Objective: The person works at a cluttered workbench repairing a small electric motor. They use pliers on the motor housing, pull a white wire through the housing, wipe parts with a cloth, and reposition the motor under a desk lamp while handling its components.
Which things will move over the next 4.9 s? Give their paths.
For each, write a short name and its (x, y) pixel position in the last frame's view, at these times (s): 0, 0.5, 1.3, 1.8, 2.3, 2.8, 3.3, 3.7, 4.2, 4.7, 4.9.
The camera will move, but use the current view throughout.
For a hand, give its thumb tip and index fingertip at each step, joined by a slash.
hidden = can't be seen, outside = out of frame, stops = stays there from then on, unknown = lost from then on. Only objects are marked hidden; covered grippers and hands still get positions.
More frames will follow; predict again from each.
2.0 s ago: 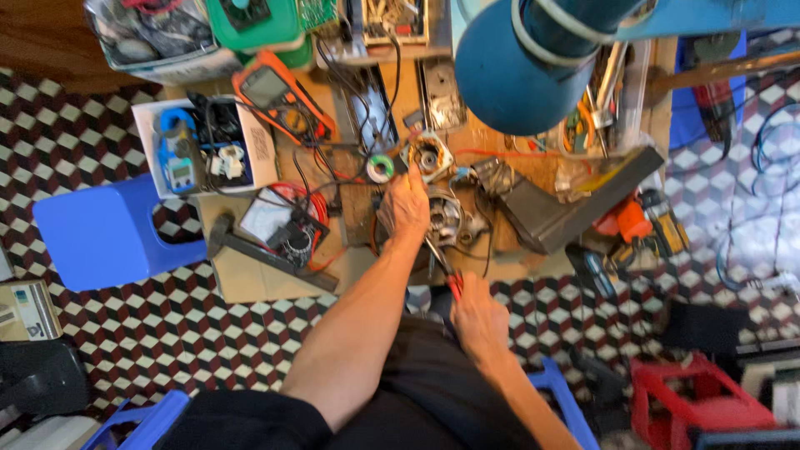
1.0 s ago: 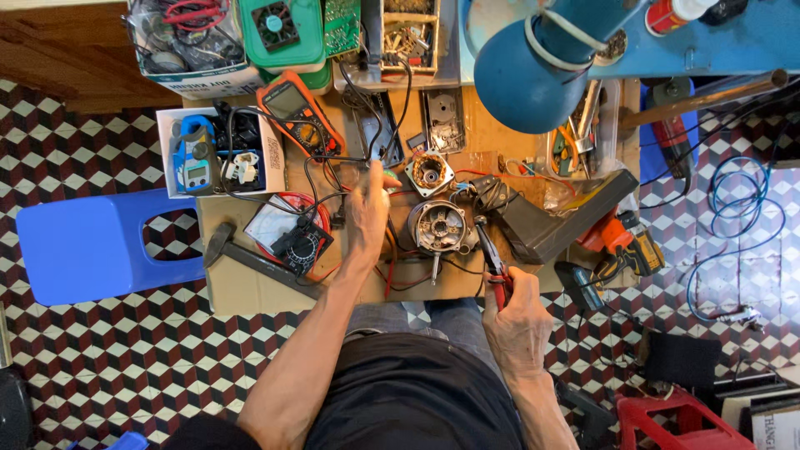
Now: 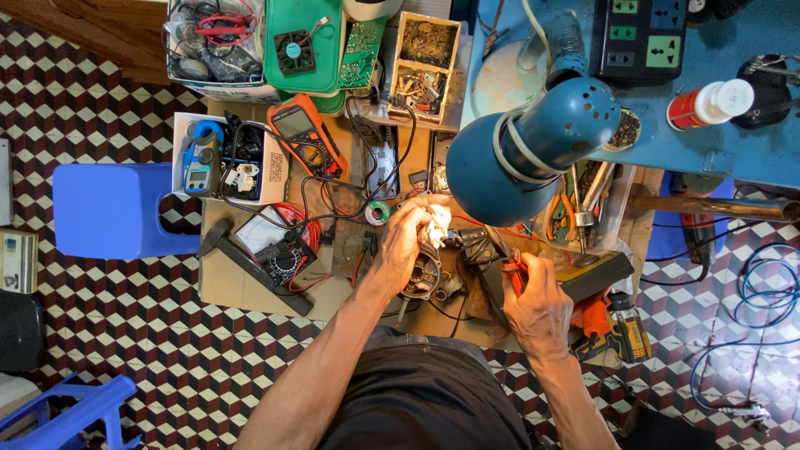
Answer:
red-handled long-nose pliers: (510, 265) (495, 273) (493, 277) (486, 284) (484, 315) (486, 372) (481, 362) (485, 367) (476, 353) (448, 353) (440, 338)
crumpled white cloth: (435, 225) (433, 245) (425, 239) (427, 245) (426, 245) hidden hidden hidden (358, 249) (355, 294) (341, 285)
left hand: (431, 212)/(449, 196) (456, 253)/(468, 236) (427, 207)/(441, 211) (430, 211)/(443, 216) (440, 228)/(442, 220) (463, 167)/(457, 177) (455, 170)/(444, 171) (462, 167)/(453, 161) (354, 244)/(355, 239) (353, 290)/(358, 288) (341, 274)/(336, 279)
right hand: (505, 274)/(524, 257) (486, 280)/(507, 264) (497, 303)/(501, 277) (486, 305)/(492, 290) (479, 333)/(486, 332) (481, 384)/(477, 380) (478, 374)/(473, 370) (479, 379)/(477, 376) (458, 366)/(454, 361) (428, 365)/(425, 362) (421, 353)/(418, 352)

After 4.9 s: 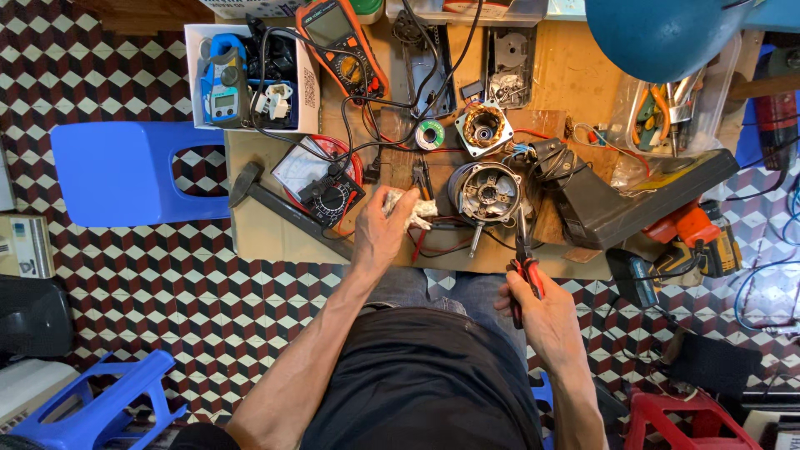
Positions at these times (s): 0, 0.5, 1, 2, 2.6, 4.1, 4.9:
red-handled long-nose pliers: (524, 261) (591, 142) (597, 126) (608, 98) stops
crumpled white cloth: (412, 209) (404, 213) (398, 238) (400, 208) (442, 203) hidden hidden
left hand: (413, 195)/(404, 204) (388, 172)/(409, 214) (408, 228)/(395, 221) (396, 173)/(400, 174) (425, 180)/(435, 169) (502, 268)/(510, 266) (510, 245)/(517, 235)
right hand: (515, 275)/(506, 276) (585, 163)/(585, 152) (581, 66)/(582, 62) (571, 278)/(576, 264) (799, 236)/(797, 219) (604, 88)/(617, 91) (540, 234)/(531, 226)

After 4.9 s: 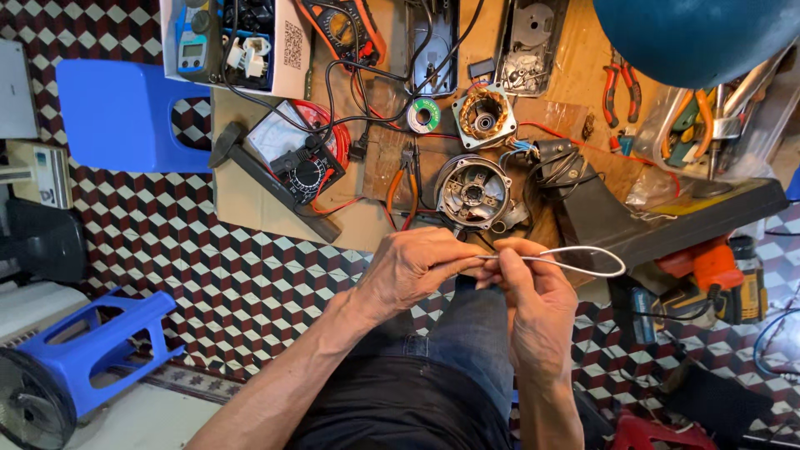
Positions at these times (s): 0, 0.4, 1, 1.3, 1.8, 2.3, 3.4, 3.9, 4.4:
crumpled white cloth: hidden (432, 206) (449, 204) (447, 203) (439, 206) (437, 207) (433, 194) stops
looped white wire tool: (572, 260) (562, 243) (532, 227) (527, 229) (527, 234) (529, 236) (547, 194) (546, 210) (543, 192)
left hand: (470, 262)/(481, 252) (470, 233)/(452, 151) (477, 225)/(473, 146) (476, 227)/(474, 150) (468, 228)/(469, 156) (467, 231)/(468, 158) (469, 221)/(469, 149) stops
right hand: (511, 255)/(504, 242) (511, 216)/(508, 209) (497, 205)/(499, 197) (494, 205)/(497, 195) (493, 209)/(496, 200) (498, 209)/(499, 202) (498, 187)/(506, 189) (502, 188)/(509, 190) (498, 182)/(504, 185)

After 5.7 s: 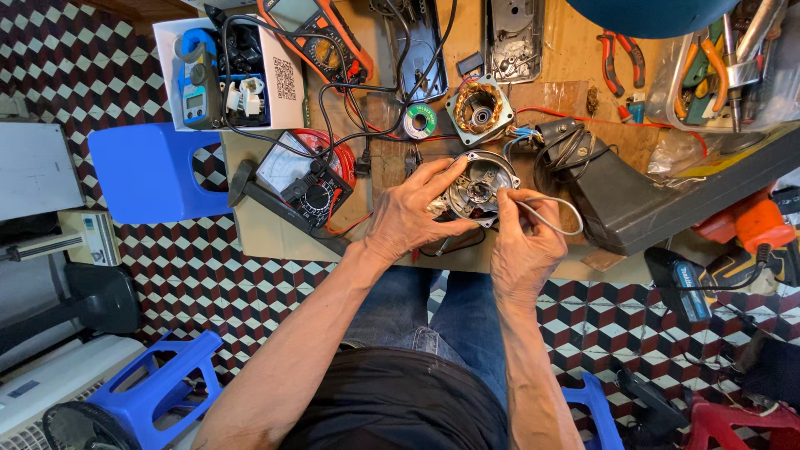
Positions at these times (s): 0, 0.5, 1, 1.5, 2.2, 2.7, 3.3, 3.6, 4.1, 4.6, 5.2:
looped white wire tool: (550, 215) (510, 246) (551, 216) (574, 190) (547, 210) (556, 179) (559, 168) (562, 202) (532, 236) (557, 186) (549, 197)
right hand: (505, 194)/(510, 195) (487, 208)/(495, 208) (505, 192)/(510, 193) (512, 187)/(520, 189) (501, 190)/(505, 194) (502, 177)/(508, 179) (500, 180)/(509, 179) (507, 187)/(513, 189) (492, 201)/(499, 201) (503, 184)/(511, 184) (496, 184)/(503, 185)

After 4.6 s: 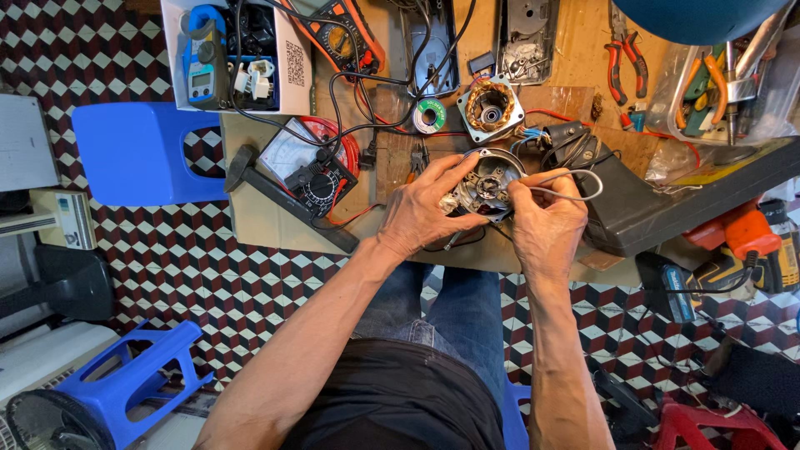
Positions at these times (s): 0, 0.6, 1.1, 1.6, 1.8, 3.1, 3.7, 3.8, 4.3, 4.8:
crumpled white cloth: (449, 202) (449, 202) (447, 201) (447, 203) (448, 203) (453, 204) (460, 196) (462, 194) (468, 187) (468, 185)
looped white wire tool: (569, 185) (563, 196) (563, 156) (571, 148) (576, 146) (610, 207) (563, 222) (562, 221) (561, 213) (562, 212)
left hand: (482, 224)/(476, 154) (479, 221)/(474, 153) (481, 224)/(474, 154) (479, 224)/(473, 153) (479, 225)/(473, 153) (480, 221)/(474, 163) (481, 199)/(483, 186) (482, 197)/(479, 187) (484, 190)/(480, 181) (485, 188)/(483, 177)
right hand: (516, 181)/(524, 182) (511, 180)/(518, 182) (511, 168)/(518, 167) (511, 170)/(521, 168) (513, 169)/(524, 164) (547, 191)/(557, 190) (520, 199)/(527, 204) stops

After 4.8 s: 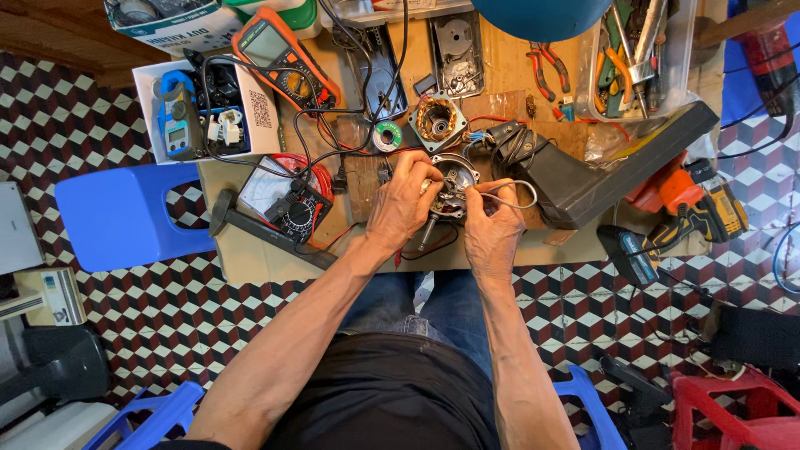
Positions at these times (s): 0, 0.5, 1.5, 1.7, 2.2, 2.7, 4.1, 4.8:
crumpled white cloth: (425, 186) (419, 190) (405, 197) (415, 188) (442, 163) (489, 101) (505, 91) (504, 98)
looped white wire tool: (509, 195) (510, 189) (537, 211) (544, 186) (570, 116) (603, 68) (564, 79) (583, 89)
small metal ring: hidden hidden (443, 175) (451, 168) (488, 130) (519, 91) hidden hidden
left hand: (440, 187)/(437, 177) (449, 197)/(446, 186) (429, 171)/(433, 167) (436, 162)/(445, 158) (432, 108)/(468, 112) (483, 99)/(483, 70) (486, 76)/(496, 78) (480, 84)/(486, 86)
right hand: (470, 189)/(476, 192) (471, 188)/(478, 192) (489, 196)/(493, 197) (490, 191)/(489, 182) (510, 133)/(504, 133) (544, 94)/(535, 91) (536, 91)/(539, 74) (551, 101)/(562, 83)

